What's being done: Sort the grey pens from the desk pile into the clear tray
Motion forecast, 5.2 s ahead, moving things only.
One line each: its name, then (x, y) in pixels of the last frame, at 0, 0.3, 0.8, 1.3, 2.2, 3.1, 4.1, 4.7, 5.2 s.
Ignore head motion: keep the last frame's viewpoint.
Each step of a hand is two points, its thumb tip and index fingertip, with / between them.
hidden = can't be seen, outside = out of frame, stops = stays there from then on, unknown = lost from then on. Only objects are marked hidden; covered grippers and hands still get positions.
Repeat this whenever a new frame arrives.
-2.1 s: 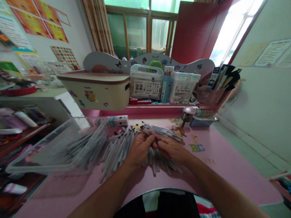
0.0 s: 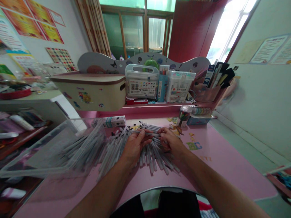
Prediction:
grey pen: (150, 134) (150, 134) (150, 134) (149, 134) (143, 133) (147, 147) (133, 129) hidden hidden
left hand: (146, 130)/(149, 132) (146, 130)/(148, 132) (146, 129)/(148, 132) (146, 130)/(148, 131) (141, 127)/(144, 129) (145, 133)/(149, 135) (141, 127)/(141, 132) unknown
right hand: (159, 134)/(160, 135) (158, 136)/(160, 138) (158, 134)/(160, 137) (159, 133)/(159, 136) (157, 136)/(157, 139) (162, 133)/(158, 132) (165, 129)/(162, 129) (162, 148)/(161, 149) (163, 151)/(164, 152)

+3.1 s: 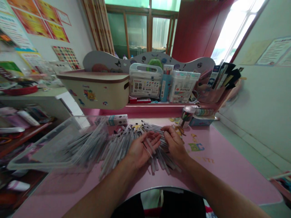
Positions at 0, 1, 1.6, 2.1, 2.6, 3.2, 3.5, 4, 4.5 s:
grey pen: (149, 146) (136, 127) hidden hidden hidden hidden hidden hidden hidden
left hand: (148, 132)/(151, 134) (144, 126)/(144, 130) unknown
right hand: (164, 132)/(161, 132) (167, 129)/(164, 129) (163, 147)/(163, 149) (165, 150)/(166, 152) (162, 143)/(162, 145) (157, 140)/(159, 146) (156, 141)/(159, 146) stops

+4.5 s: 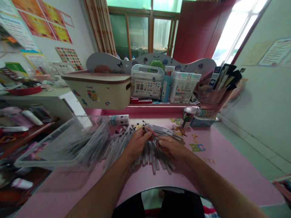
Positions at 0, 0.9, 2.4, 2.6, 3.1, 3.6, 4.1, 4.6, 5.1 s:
grey pen: (155, 136) (153, 134) (153, 133) (153, 133) (153, 133) (153, 134) (147, 131) (124, 127) (150, 143)
left hand: (154, 132)/(154, 134) (148, 127)/(147, 130) (150, 129)/(153, 131) (151, 129)/(153, 131) (151, 129)/(153, 131) (151, 129)/(153, 132) (146, 127)/(148, 130) (124, 120)/(128, 121) (148, 133)/(151, 133)
right hand: (157, 142)/(159, 147) (158, 139)/(158, 136) (163, 132)/(162, 135) (160, 134)/(163, 139) (161, 134)/(162, 134) (163, 131)/(161, 137) (166, 139)/(165, 133) (165, 130)/(167, 134) (164, 134)/(159, 132)

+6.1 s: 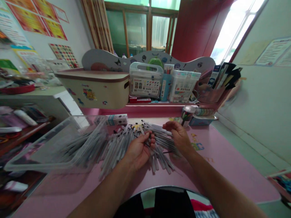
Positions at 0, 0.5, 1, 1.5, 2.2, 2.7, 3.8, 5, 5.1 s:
grey pen: (146, 139) (61, 111) hidden hidden hidden hidden hidden hidden hidden
left hand: (149, 134)/(151, 132) (80, 113)/(84, 112) (86, 131)/(82, 125) (156, 142)/(157, 142) (157, 134)/(154, 131) (155, 133)/(154, 134) (154, 132)/(154, 134) (156, 138)/(157, 132) (156, 135)/(157, 132)
right hand: (171, 130)/(167, 125) (169, 132)/(166, 133) (169, 134)/(168, 135) (169, 137)/(169, 138) (160, 140)/(158, 140) (156, 142)/(155, 146) (155, 139)/(153, 144) (165, 128)/(167, 138) (165, 127)/(167, 137)

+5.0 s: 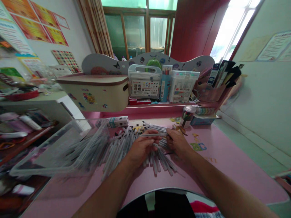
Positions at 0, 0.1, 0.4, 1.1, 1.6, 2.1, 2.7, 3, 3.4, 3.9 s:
grey pen: (152, 135) (153, 135) (153, 134) (154, 135) (154, 135) (154, 135) (154, 135) (148, 133) (136, 130) (148, 133)
left hand: (157, 139)/(157, 133) (156, 136)/(157, 133) (151, 131)/(155, 132) (150, 130)/(152, 133) (150, 129)/(152, 132) (150, 130)/(152, 132) (149, 130)/(151, 132) (144, 128)/(147, 131) (133, 124)/(140, 126) (152, 132)/(154, 134)
right hand: (166, 128)/(168, 139) (165, 128)/(168, 138) (163, 131)/(165, 136) (162, 134)/(166, 141) (162, 136)/(163, 136) (163, 132)/(162, 138) (162, 133)/(162, 141) (163, 141)/(165, 137) (160, 137)/(164, 141) (157, 140)/(156, 141)

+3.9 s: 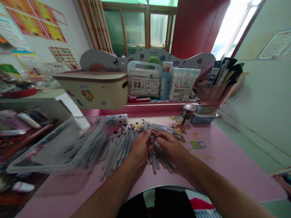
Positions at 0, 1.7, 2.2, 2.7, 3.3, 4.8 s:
right hand: (156, 138)/(156, 139) (174, 126)/(170, 123) (166, 132)/(163, 126) (172, 137)/(166, 132) (166, 135)/(165, 134) (159, 139)/(159, 140)

